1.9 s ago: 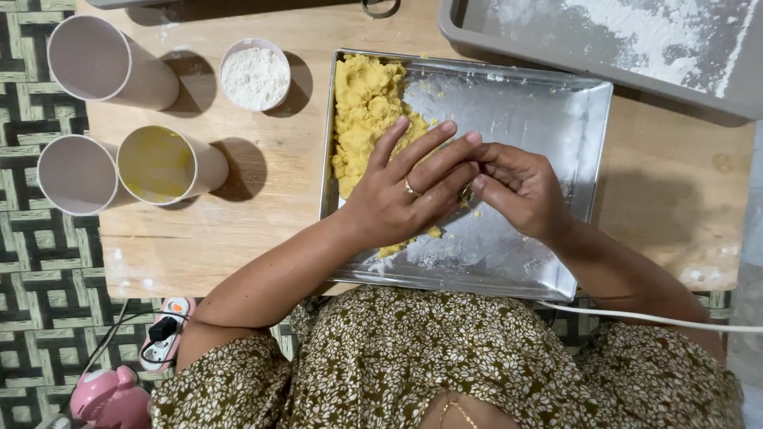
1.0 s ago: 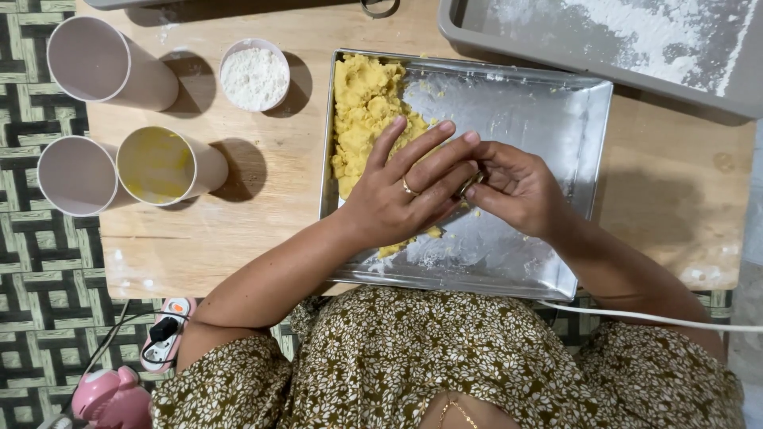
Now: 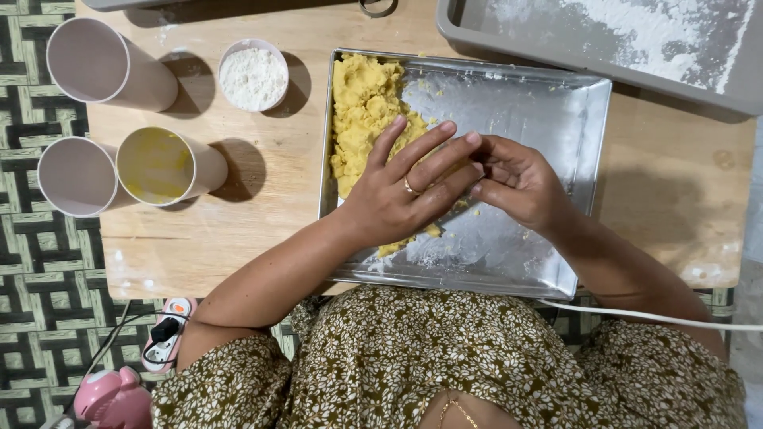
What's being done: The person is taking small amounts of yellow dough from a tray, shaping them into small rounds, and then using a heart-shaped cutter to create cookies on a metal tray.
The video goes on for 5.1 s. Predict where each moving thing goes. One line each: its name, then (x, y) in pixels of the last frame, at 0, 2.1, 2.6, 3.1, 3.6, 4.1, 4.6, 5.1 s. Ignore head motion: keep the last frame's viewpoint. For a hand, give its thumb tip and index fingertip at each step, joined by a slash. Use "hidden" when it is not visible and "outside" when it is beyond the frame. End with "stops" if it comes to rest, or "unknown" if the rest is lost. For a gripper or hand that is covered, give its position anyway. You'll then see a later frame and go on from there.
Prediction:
small metal cookie cutter: hidden (344, 137) (345, 139) (350, 142) (435, 196) (432, 146) (428, 99) (428, 99)
left hand: (473, 177)/(481, 166) (353, 150)/(329, 115) (355, 151)/(330, 115) (360, 154)/(337, 115) (434, 224)/(448, 172) (456, 127)/(442, 43) (352, 110)/(337, 65) (379, 129)/(367, 82)

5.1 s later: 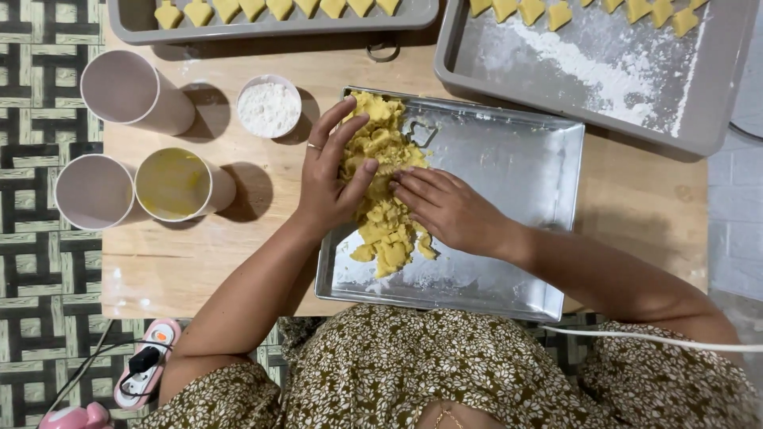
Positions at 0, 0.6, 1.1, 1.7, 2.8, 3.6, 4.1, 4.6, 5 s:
small lump of yellow dough: hidden hidden hidden hidden hidden (425, 248) (437, 228) (450, 221) (445, 218)
left hand: (376, 157)/(366, 116) (379, 158)/(372, 117) (387, 161)/(380, 122) (391, 164)/(384, 126) (392, 170)/(388, 134) stops
right hand: (408, 213)/(390, 185) (414, 211)/(403, 192) (421, 224)/(419, 202) (430, 221)/(437, 210) (443, 261)/(428, 219) (420, 272)/(410, 240) (431, 244)/(428, 233) (442, 232)/(441, 204) (448, 219)/(455, 217)

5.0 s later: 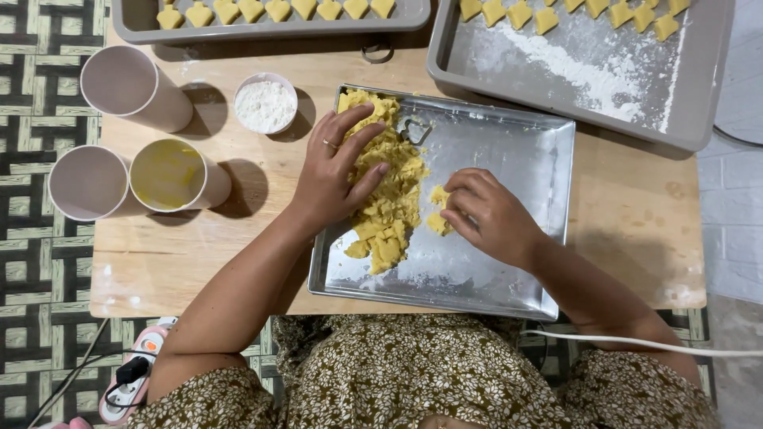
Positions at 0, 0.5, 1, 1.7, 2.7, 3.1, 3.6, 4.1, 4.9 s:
small lump of yellow dough: (441, 210) (444, 207) (439, 212) (436, 206) (475, 156) (475, 160) (481, 157) (492, 151) (495, 162)
right hand: (444, 211)/(451, 210) (441, 213)/(438, 184) (444, 226)/(423, 202) (439, 227)/(425, 198) (486, 174)/(461, 157) (481, 179)/(478, 141) (483, 159)/(476, 150) (493, 154)/(491, 147) (501, 180)/(497, 145)

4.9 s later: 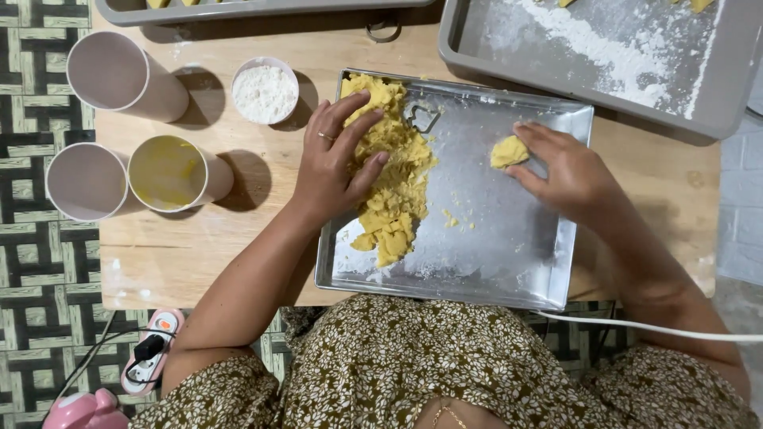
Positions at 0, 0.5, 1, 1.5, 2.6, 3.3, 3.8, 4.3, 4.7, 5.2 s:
small lump of yellow dough: (509, 153) (497, 153) (497, 155) (494, 152) stops
left hand: (388, 152)/(382, 114) (389, 153)/(384, 113) (389, 153)/(384, 115) (390, 154)/(385, 115) (389, 152)/(384, 115) (240, 233)/(125, 257) unknown
right hand: (514, 171)/(512, 134) (508, 175)/(498, 139) (495, 191)/(508, 134) (489, 199)/(502, 142) (484, 203)/(501, 137) (479, 199)/(487, 141) (478, 198)/(489, 140) (483, 190)/(499, 129) (483, 189)/(506, 127) (481, 190)/(499, 132)

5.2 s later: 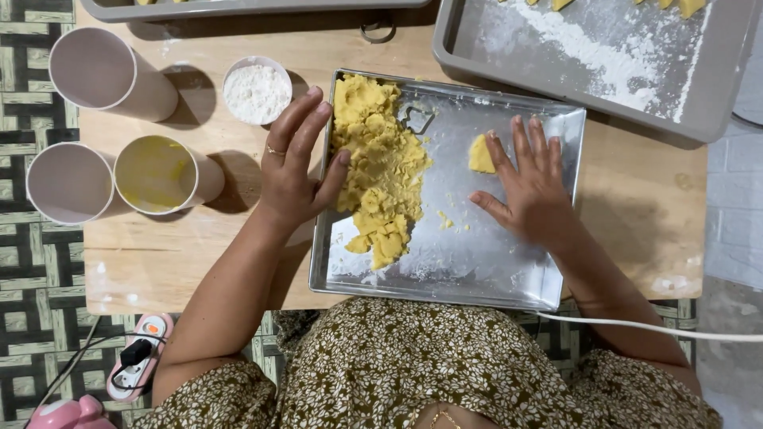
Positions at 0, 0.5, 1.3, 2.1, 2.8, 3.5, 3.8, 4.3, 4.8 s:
right hand: (472, 194)/(490, 136) (470, 199)/(492, 137) (471, 197)/(490, 137) (469, 204)/(487, 142) (474, 197)/(495, 137) (473, 220)/(489, 158) (474, 213)/(494, 152) (471, 208)/(491, 145) (465, 183)/(468, 128)

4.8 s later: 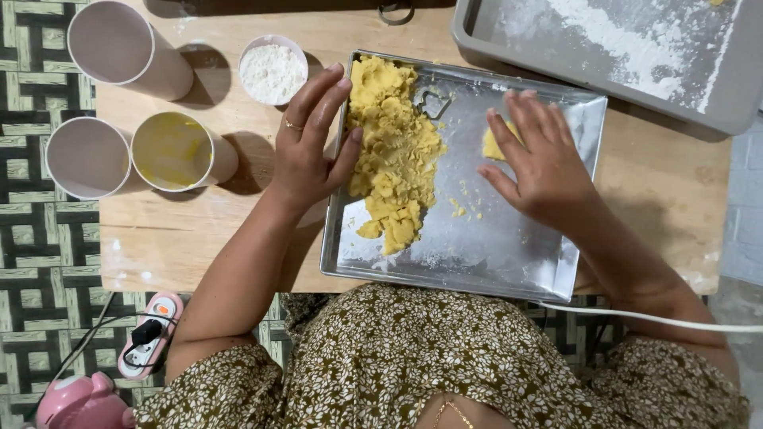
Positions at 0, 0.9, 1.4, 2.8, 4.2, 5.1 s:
small metal cookie cutter: (434, 105) (483, 108) (510, 146) stops
right hand: (483, 170)/(488, 114) (478, 127)/(460, 82) (509, 163)/(502, 110) (504, 158)/(501, 111) (534, 159)/(535, 110) (508, 165)/(519, 110)

